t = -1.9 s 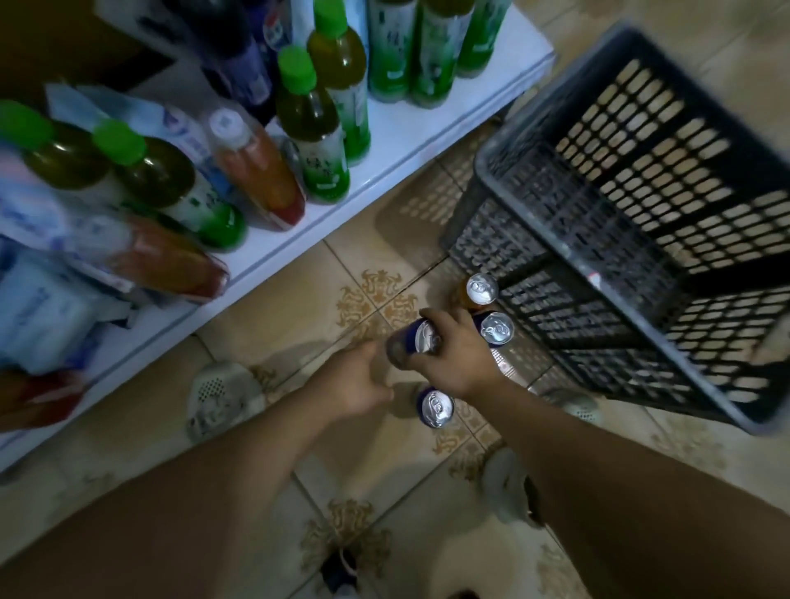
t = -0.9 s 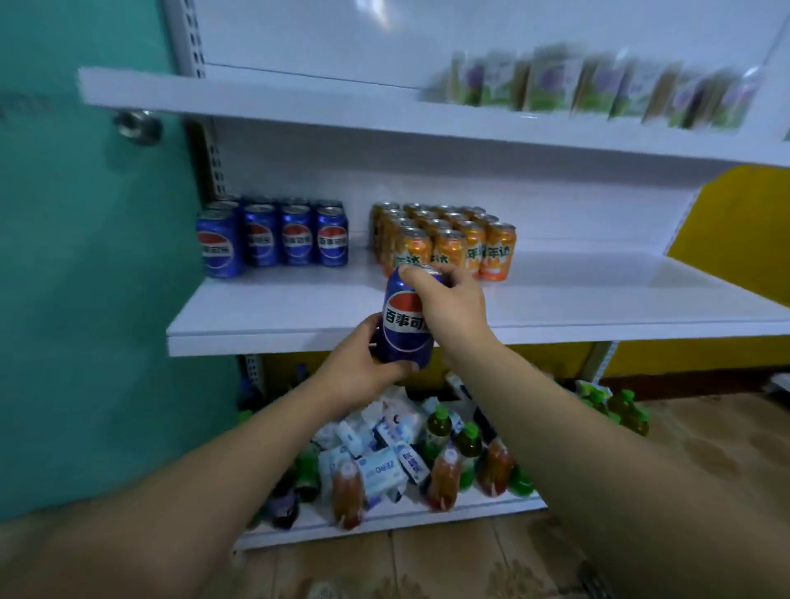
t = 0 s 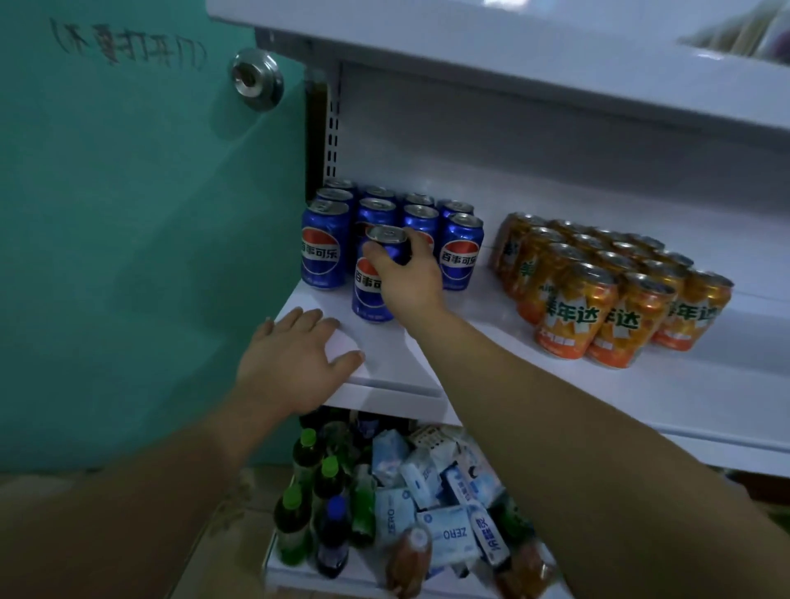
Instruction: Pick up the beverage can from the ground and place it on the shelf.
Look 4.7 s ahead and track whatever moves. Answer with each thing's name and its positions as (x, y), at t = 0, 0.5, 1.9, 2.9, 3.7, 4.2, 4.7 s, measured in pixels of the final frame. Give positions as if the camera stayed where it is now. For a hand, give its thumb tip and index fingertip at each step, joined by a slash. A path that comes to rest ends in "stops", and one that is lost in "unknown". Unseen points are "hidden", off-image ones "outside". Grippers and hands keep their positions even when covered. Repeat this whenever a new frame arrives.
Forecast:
blue Pepsi can: (378, 274) (366, 257) hidden hidden (367, 254) stops
blue Pepsi can: outside outside outside outside outside (490, 394) (431, 304)
left hand: (360, 348)/(338, 314) (359, 348)/(336, 313) outside outside outside (480, 450)/(447, 363) (387, 347)/(360, 313)
right hand: (367, 238)/(405, 225) (353, 223)/(393, 212) outside outside outside (471, 333)/(505, 296) (415, 280)/(445, 246)

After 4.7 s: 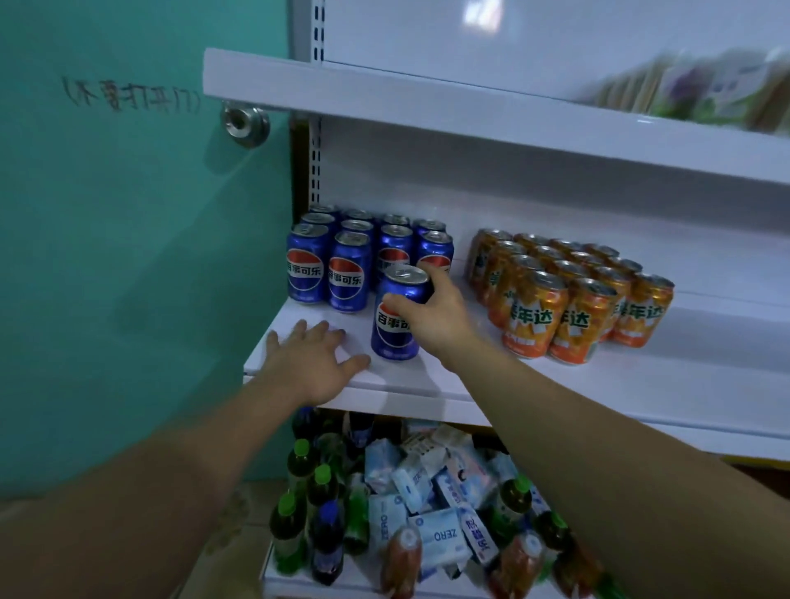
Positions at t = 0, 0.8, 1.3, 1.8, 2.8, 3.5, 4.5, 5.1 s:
blue Pepsi can: (400, 312) (392, 277) stops
blue Pepsi can: outside outside outside outside outside outside (463, 316) (436, 285)
left hand: (367, 353)/(343, 324) (367, 355)/(343, 322) (569, 508)/(539, 436) outside outside outside (410, 361)/(387, 327) (409, 361)/(388, 326)
right hand: (387, 293)/(414, 262) (378, 267)/(416, 244) (575, 406)/(595, 364) outside outside outside (459, 287)/(475, 275) (429, 264)/(453, 252)

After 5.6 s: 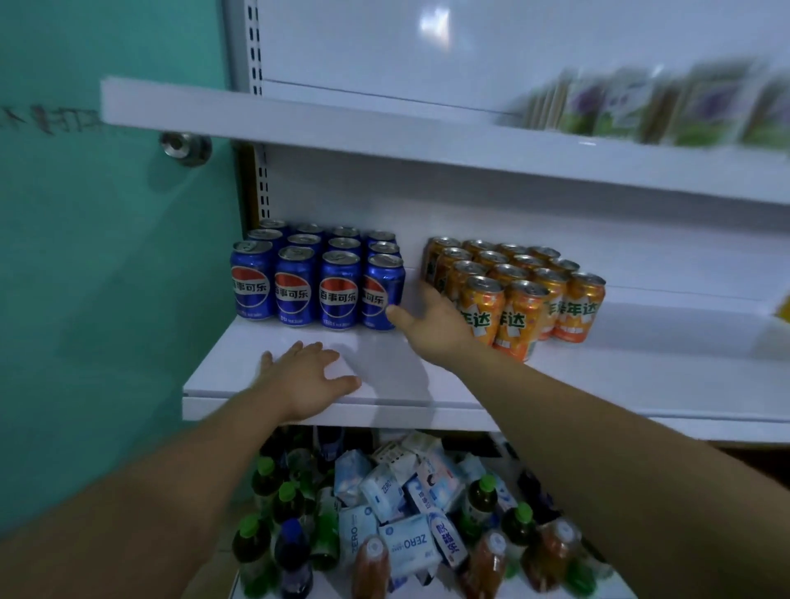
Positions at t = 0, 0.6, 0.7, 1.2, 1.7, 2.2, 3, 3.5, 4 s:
orange Mirinda can: outside outside outside outside outside outside (645, 412) (588, 359) (576, 336)
left hand: (359, 375)/(336, 346) outside outside outside outside outside (643, 479)/(618, 391) (507, 393)/(477, 364) (506, 392)/(478, 358)
right hand: (390, 302)/(413, 281) outside outside outside outside outside (655, 370)/(662, 368) (571, 331)/(599, 305) (559, 315)/(585, 288)

